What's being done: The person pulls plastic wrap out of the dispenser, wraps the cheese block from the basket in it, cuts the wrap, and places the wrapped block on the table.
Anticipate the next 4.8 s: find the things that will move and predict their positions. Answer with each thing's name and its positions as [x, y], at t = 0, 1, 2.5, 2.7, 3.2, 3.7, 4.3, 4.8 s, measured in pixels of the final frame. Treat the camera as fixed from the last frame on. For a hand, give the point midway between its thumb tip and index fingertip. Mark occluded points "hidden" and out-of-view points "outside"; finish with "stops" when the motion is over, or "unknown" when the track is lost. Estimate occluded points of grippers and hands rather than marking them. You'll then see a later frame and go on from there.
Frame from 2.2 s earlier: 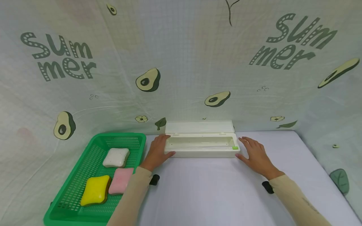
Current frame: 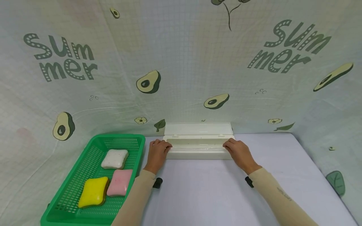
left hand: [171, 149] [167, 149] [165, 144] [164, 143] [164, 142] [163, 141] stops
right hand: [227, 149] [232, 149] [237, 148] [237, 147] [238, 146] [240, 145] stops

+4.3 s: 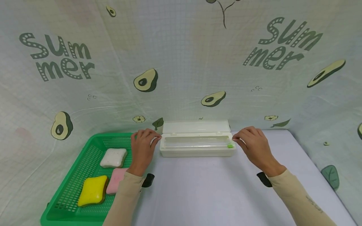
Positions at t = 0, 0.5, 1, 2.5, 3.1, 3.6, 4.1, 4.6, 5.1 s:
clear plastic wrap sheet: [197, 142] [197, 141] [197, 141] [196, 138] [196, 136] [196, 134] stops
left hand: [160, 139] [159, 138] [159, 137] [153, 131] [151, 128] [150, 124] [148, 122] [147, 120] [145, 118]
right hand: [237, 141] [239, 141] [240, 139] [243, 131] [246, 129] [248, 125] [250, 122] [251, 120] [252, 117]

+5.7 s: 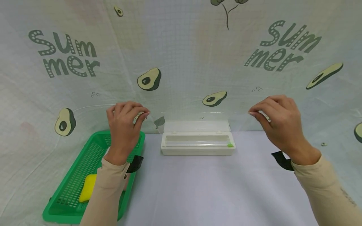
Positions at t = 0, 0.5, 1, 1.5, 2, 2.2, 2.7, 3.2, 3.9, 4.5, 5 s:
clear plastic wrap sheet: [199, 127] [199, 126] [199, 126] [199, 138] [199, 164] [200, 173] [198, 183] stops
left hand: [147, 112] [146, 110] [145, 109] [144, 132] [149, 181] [156, 198] [161, 223] [163, 225] [155, 199] [125, 172] [126, 181]
right hand: [255, 112] [257, 109] [260, 110] [265, 133] [257, 188] [251, 204] outside outside outside stops

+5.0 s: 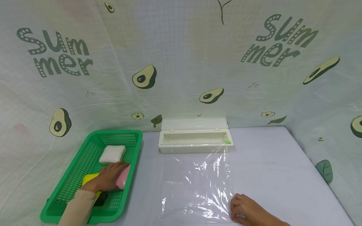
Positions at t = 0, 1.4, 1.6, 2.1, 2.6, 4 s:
pink cheese block: [120, 176] [121, 154] [130, 151] [169, 163] [190, 179] [195, 185]
left hand: [124, 180] [119, 155] [128, 152] [169, 164] [192, 181] [183, 202]

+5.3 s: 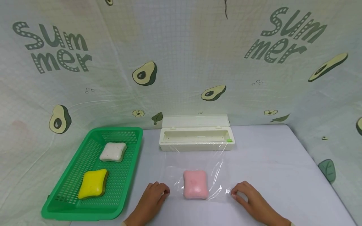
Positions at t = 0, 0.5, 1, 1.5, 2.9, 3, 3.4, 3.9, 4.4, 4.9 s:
clear plastic wrap sheet: [197, 173] [198, 172] [198, 172] [198, 172] [197, 167] [198, 166] [198, 161] [196, 159] stops
pink cheese block: [196, 184] [196, 184] [196, 184] [196, 182] [196, 177] [196, 176] [197, 170] [195, 164] [194, 160] [194, 158]
left hand: [169, 198] [170, 190] [172, 191] [194, 202] [192, 185] [193, 184] [192, 173] [191, 165] [193, 164] [192, 160]
right hand: [234, 200] [231, 191] [231, 187] [206, 201] [203, 187] [203, 184] [203, 172] [199, 164] stops

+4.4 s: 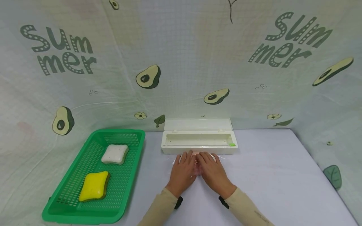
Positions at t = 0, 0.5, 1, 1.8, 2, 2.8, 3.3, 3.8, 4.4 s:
left hand: [195, 167] [194, 164] [194, 163] [197, 163] [204, 160] [232, 147] [227, 147] [236, 145] [237, 143]
right hand: [201, 165] [202, 166] [208, 158] [232, 146] [232, 146] [234, 146] [232, 146] [235, 146] [236, 145]

